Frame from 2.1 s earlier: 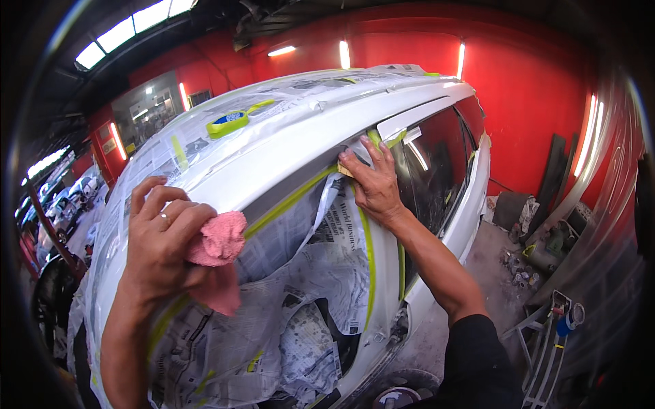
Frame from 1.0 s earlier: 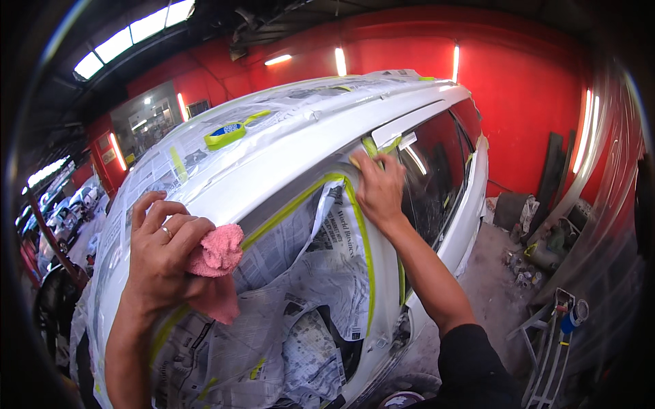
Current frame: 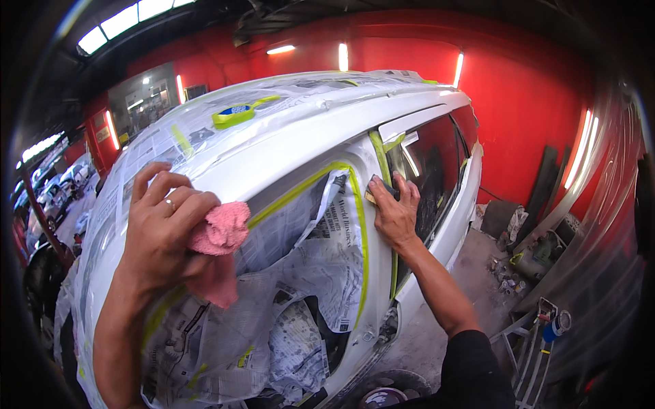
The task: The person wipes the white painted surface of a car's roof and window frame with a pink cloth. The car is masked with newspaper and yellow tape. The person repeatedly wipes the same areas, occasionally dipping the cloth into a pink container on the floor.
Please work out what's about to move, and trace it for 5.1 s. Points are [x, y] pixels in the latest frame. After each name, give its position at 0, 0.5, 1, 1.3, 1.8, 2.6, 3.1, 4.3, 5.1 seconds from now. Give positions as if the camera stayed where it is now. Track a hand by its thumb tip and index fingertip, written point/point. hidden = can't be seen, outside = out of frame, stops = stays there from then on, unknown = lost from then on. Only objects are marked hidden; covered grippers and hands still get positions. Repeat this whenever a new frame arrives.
pink cloth: [218, 240] [219, 242] [254, 237] [244, 241] [213, 241] [264, 287] [356, 314] [372, 258] [371, 259]
yellow and grey sanding sponge: [377, 193] [381, 157] [373, 156] [369, 149] [338, 177] [327, 314] [339, 335] [247, 217] [273, 306]
left hand: [207, 240]/[210, 206] [209, 240]/[210, 208] [237, 228]/[236, 206] [233, 226]/[230, 203] [203, 242]/[205, 208] [259, 286]/[265, 262] [351, 352]/[331, 325] [230, 216]/[238, 217] [270, 296]/[280, 287]
right hand: [381, 202]/[372, 185] [372, 161]/[378, 154] [373, 155]/[372, 144] [375, 150]/[370, 137] [346, 176]/[338, 166] [309, 319]/[303, 302] [334, 334]/[339, 322] [360, 263]/[375, 251] [359, 264]/[378, 250]

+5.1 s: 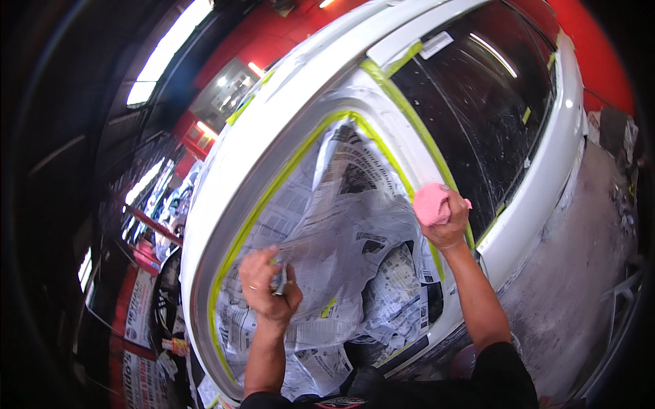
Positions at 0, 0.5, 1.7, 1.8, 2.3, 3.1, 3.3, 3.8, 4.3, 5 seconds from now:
pink cloth: [434, 204] [443, 202] [437, 206] [437, 206] [438, 205] [440, 203] [453, 195] [448, 199] [451, 196] [446, 200]
yellow and grey sanding sponge: [278, 277] hidden [263, 198] [262, 200] [266, 196] [273, 188] [275, 187] [246, 232] [224, 269] hidden
left hand: [281, 267]/[280, 261] [324, 235]/[321, 210] [251, 211]/[252, 200] [249, 209]/[253, 201] [298, 150]/[296, 153] [331, 117]/[326, 119] [273, 194]/[272, 197] [277, 195]/[272, 202] [226, 267]/[225, 269] [310, 146]/[305, 148]
right hand: [423, 212]/[439, 194] [425, 206]/[439, 193] [422, 211]/[443, 193] [423, 212]/[443, 194] [424, 208]/[441, 193] [424, 207]/[442, 193] [435, 201]/[447, 191] [431, 203]/[450, 190] [433, 201]/[453, 188] [428, 205]/[450, 190]

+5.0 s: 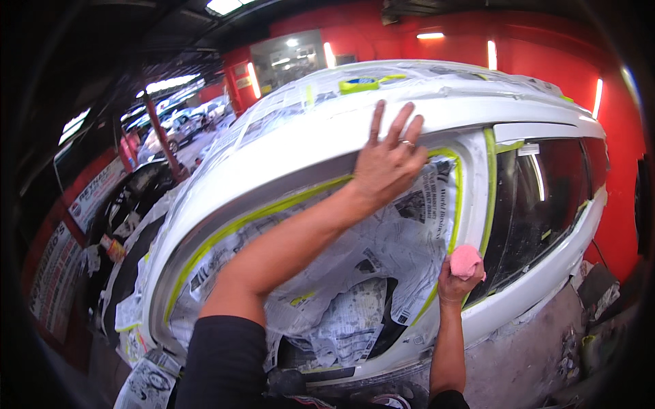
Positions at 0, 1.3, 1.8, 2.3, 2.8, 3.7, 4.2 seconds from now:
pink cloth: [465, 262] [470, 261] [471, 256] [479, 254] [479, 252] [480, 260] [480, 259]
yellow and grey sanding sponge: hidden [199, 252] [317, 204] [202, 257] [242, 218] [200, 259] [210, 251]
left hand: [415, 159]/[410, 158] [189, 260]/[194, 254] [305, 212]/[307, 206] [196, 269]/[196, 257] [232, 223]/[231, 227] [193, 258]/[191, 261] [198, 259]/[194, 262]
right hand: [447, 258]/[474, 256] [455, 257]/[480, 257] [455, 254]/[481, 254] [462, 251]/[473, 250] [459, 249]/[470, 247] [462, 256]/[476, 255] [461, 254]/[471, 253]

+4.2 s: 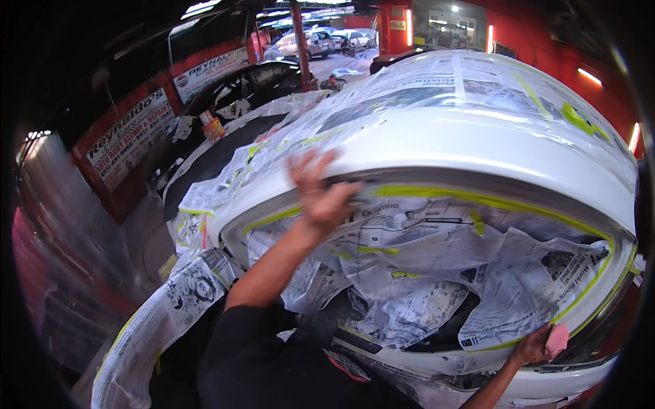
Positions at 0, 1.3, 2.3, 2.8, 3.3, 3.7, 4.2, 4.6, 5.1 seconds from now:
pink cloth: [557, 339] [556, 342] [562, 338] [377, 320] [319, 307] [305, 314] [268, 293] [264, 300] [283, 314]
yellow and grey sanding sponge: [363, 191] [450, 192] [280, 225] [347, 319] [313, 329] [315, 316] [512, 196] [533, 197] [386, 179]
left hand: [341, 191]/[337, 193] [427, 188]/[421, 190] [292, 227]/[288, 221] [348, 324]/[346, 311] [300, 307]/[313, 313] [300, 299]/[314, 306] [271, 281]/[277, 288] [263, 284]/[271, 291] [283, 302]/[290, 309]
right hand: [549, 323]/[556, 329] [551, 326]/[554, 333] [554, 322]/[560, 327] [380, 322]/[378, 320] [312, 323]/[310, 316] [316, 315]/[313, 308] [508, 215]/[512, 191] [512, 209]/[518, 186] [380, 197]/[366, 182]

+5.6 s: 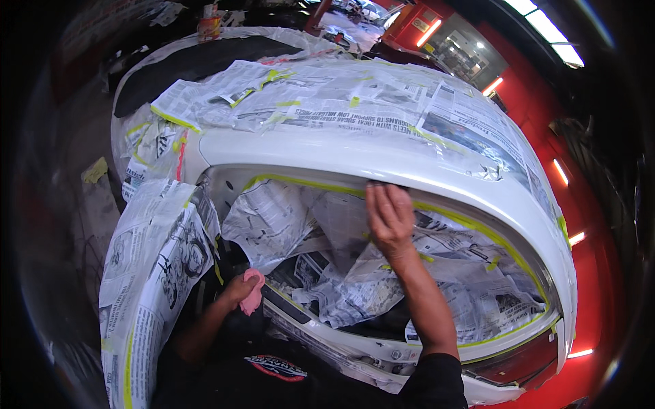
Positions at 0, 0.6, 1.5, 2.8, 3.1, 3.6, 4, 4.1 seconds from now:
pink cloth: [252, 290] [250, 287] [258, 292] [253, 289] [257, 285] [254, 286] [266, 286] [270, 287]
yellow and grey sanding sponge: [387, 187] [478, 218] [449, 207] [444, 207] [373, 192] [448, 211] [360, 189] [441, 202]
left hand: [256, 278]/[259, 282] [256, 275]/[258, 278] [266, 283]/[262, 280] [259, 278]/[258, 278] [262, 275]/[260, 274] [261, 277]/[258, 276] [273, 283]/[273, 278] [278, 282]/[281, 270]
right hand: [375, 204]/[371, 190] [465, 224]/[464, 210] [456, 223]/[436, 205] [443, 224]/[424, 204] [404, 217]/[381, 199] [453, 224]/[433, 205] [370, 209]/[353, 190] [448, 226]/[437, 210]

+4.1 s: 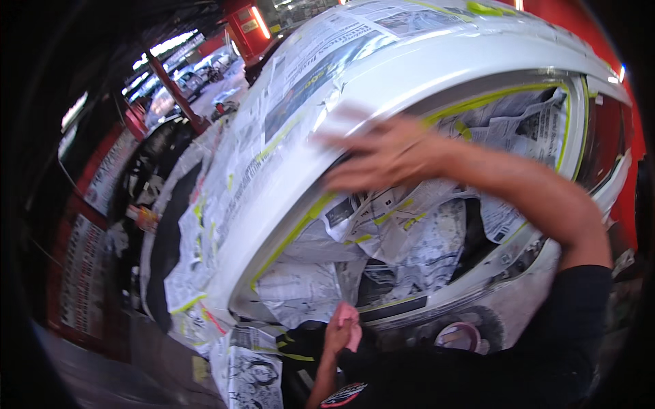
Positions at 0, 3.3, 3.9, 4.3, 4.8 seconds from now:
pink cloth: [349, 324] hidden [556, 218] [552, 215] [561, 212]
yellow and grey sanding sponge: [336, 172] [347, 149] [424, 90] [453, 90] [513, 78]
left hand: [350, 316]/[346, 305] [346, 139]/[349, 112] [415, 87]/[435, 67] [445, 80]/[466, 64] [502, 70]/[525, 64]

